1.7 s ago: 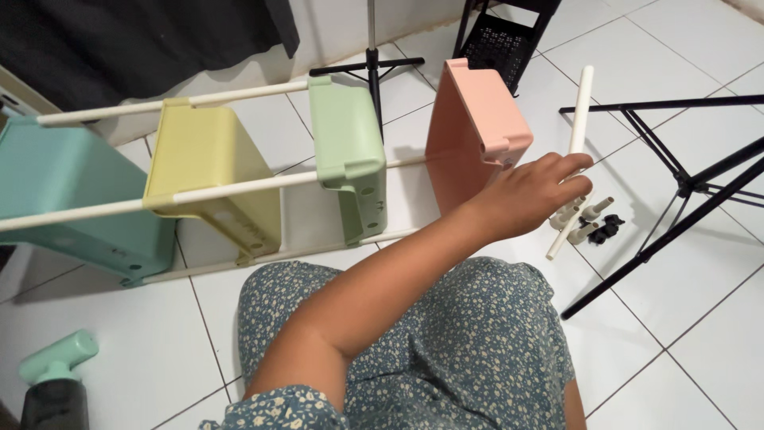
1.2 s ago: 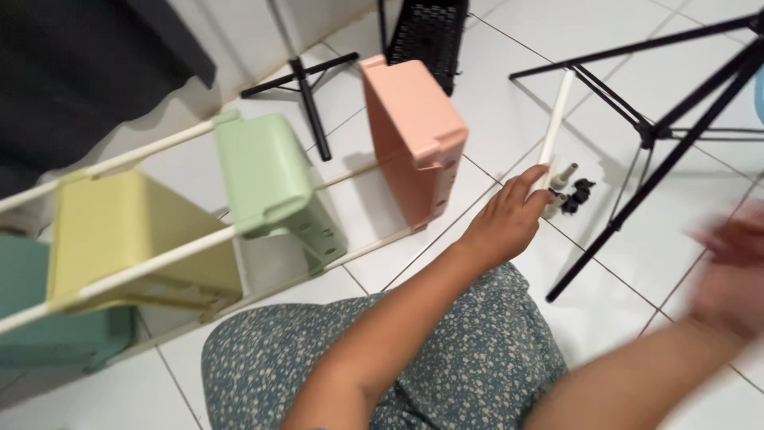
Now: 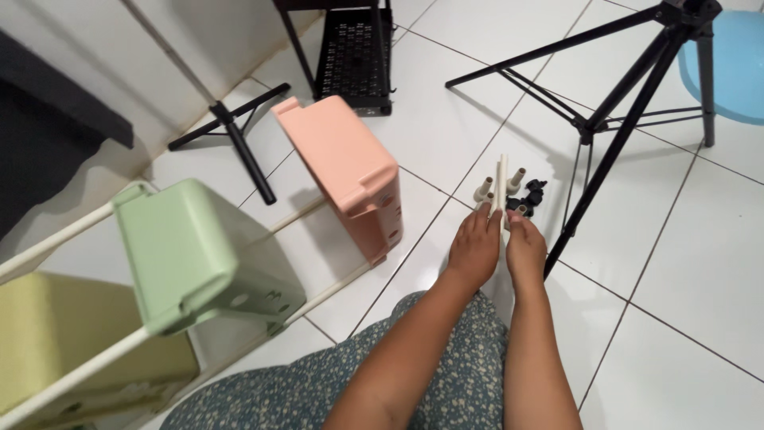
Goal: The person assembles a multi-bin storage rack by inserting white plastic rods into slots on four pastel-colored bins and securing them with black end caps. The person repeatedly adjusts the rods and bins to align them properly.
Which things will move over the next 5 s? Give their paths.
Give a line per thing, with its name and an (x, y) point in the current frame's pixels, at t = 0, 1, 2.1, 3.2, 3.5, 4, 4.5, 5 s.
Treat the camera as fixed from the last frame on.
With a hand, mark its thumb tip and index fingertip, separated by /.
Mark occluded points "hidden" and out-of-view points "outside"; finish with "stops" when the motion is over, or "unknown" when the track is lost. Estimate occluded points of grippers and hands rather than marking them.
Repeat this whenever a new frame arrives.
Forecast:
pastel four-bin storage rack: (161, 281) (151, 293) (173, 279) (200, 258) (208, 267) (205, 261) (201, 261) (179, 252)
white plastic rod: (503, 197) (480, 227) stops
left hand: (492, 235)/(497, 210) (252, 260)/(238, 233) (163, 223)/(155, 244) (241, 313)/(236, 314) (250, 330)/(245, 333) (223, 246)/(198, 248) (205, 252)/(212, 257) (191, 282)/(194, 277)
right hand: (516, 218)/(508, 213) (345, 267)/(340, 226) (342, 260)/(348, 224) (362, 249)/(376, 228) (351, 249)/(345, 229) (362, 246)/(357, 216) (344, 253)/(345, 240) (345, 263)/(353, 253)

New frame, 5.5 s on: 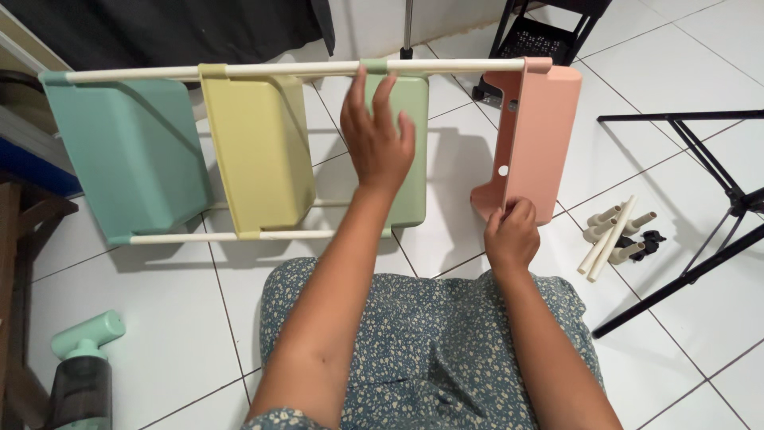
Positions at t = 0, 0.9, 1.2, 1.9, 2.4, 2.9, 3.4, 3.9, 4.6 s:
pastel four-bin storage rack: (325, 150) (304, 184) (306, 185) (306, 168) (304, 167) (304, 166) (306, 168) (302, 163) (302, 172)
left hand: (402, 118)/(388, 81) (400, 165)/(408, 150) (398, 181)/(407, 167) (407, 182)/(398, 176) (405, 150)/(402, 145) (521, 182)/(504, 176) (523, 185)/(509, 186) (535, 185)/(521, 180) (411, 126)/(419, 118)
right hand: (498, 211)/(511, 206) (519, 193)/(574, 171) (511, 183)/(534, 157) (497, 192)/(495, 175) (496, 192)/(495, 174) (512, 194)/(507, 140) (510, 188)/(503, 152) (510, 185)/(505, 155) (483, 187)/(495, 161)

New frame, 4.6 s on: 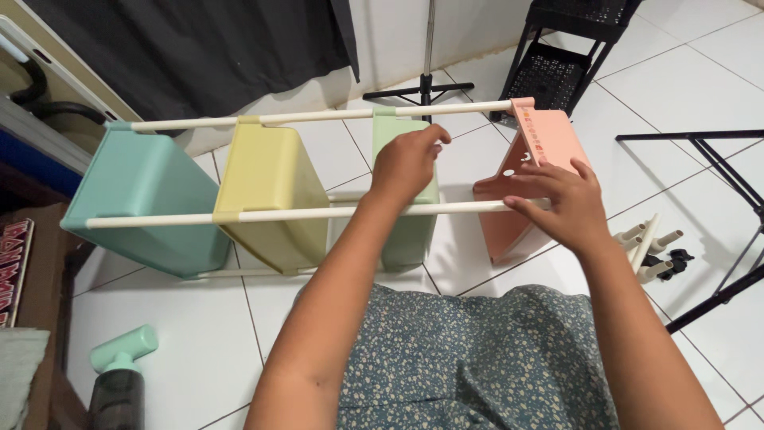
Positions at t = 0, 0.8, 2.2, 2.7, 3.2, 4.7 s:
left hand: (438, 149)/(446, 142) (407, 141)/(420, 129) (411, 155)/(420, 136) (413, 156)/(423, 141) (403, 148)/(411, 139) (383, 154)/(374, 164)
right hand: (507, 205)/(517, 180) (429, 212)/(443, 190) (429, 213)/(452, 209) (429, 212)/(458, 212) (426, 212)/(448, 203) (411, 219)/(441, 201)

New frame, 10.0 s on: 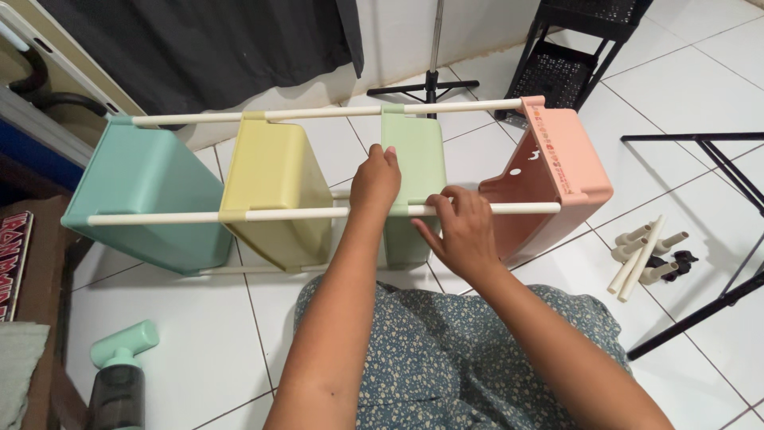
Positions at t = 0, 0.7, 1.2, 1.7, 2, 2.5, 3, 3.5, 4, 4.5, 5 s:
right hand: (416, 220)/(432, 200) (404, 220)/(412, 204) (401, 223)/(412, 206) (401, 222)/(414, 205) (400, 224)/(409, 207) (405, 224)/(410, 206) (414, 222)/(414, 207) (430, 224)/(440, 206) (432, 223)/(443, 206) (436, 223)/(455, 208) (433, 221)/(456, 211)

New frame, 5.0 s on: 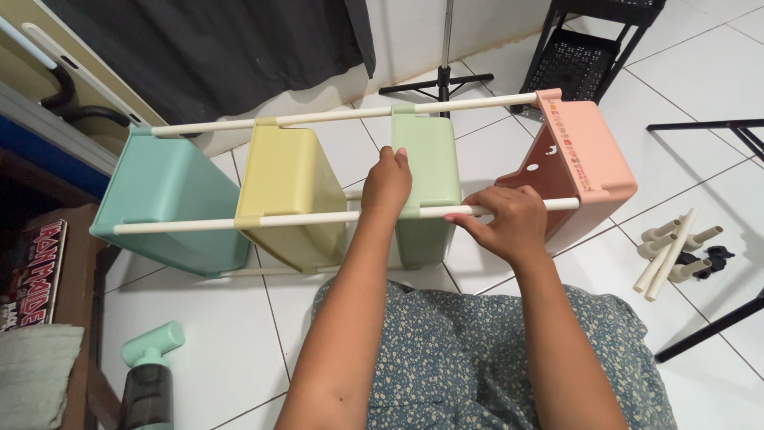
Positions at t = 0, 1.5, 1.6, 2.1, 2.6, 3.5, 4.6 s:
right hand: (446, 219)/(470, 209) (444, 217)/(474, 209) (445, 217)/(474, 210) (445, 217)/(479, 210) (447, 216)/(481, 209) (578, 201)/(564, 178) (558, 190)/(557, 184)

